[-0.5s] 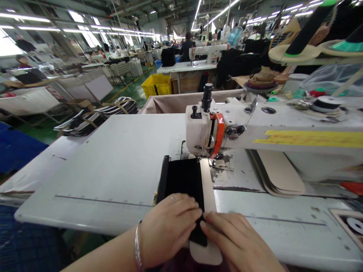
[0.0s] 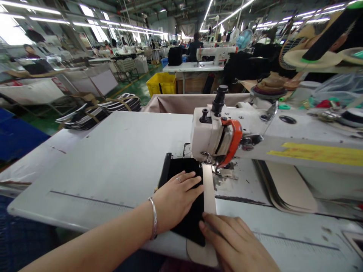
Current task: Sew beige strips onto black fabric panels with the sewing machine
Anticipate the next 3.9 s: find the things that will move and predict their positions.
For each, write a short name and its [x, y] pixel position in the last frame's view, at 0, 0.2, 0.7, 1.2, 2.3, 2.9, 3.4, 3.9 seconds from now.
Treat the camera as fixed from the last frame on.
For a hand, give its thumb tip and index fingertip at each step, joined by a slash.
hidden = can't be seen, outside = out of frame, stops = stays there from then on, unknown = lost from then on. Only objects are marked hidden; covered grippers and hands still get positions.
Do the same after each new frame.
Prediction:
black fabric panel: [181, 195] [183, 192] [182, 177] [182, 177] [180, 153] [181, 144] stops
beige strip: [209, 208] [208, 203] [208, 189] [209, 189] [207, 172] [202, 170] [204, 169] [205, 167]
left hand: [196, 201]/[206, 190] [196, 194]/[204, 186] [198, 213]/[203, 202] [198, 219]/[204, 217] [198, 184]/[201, 182] [197, 176]/[201, 174] [196, 174]/[202, 172] [194, 177]/[200, 173]
right hand: [216, 243]/[201, 227] [217, 233]/[200, 218] [215, 222]/[202, 207] [218, 225]/[203, 215] [211, 199]/[201, 184] [208, 192]/[201, 173] [207, 190]/[201, 173] [209, 187]/[200, 174]

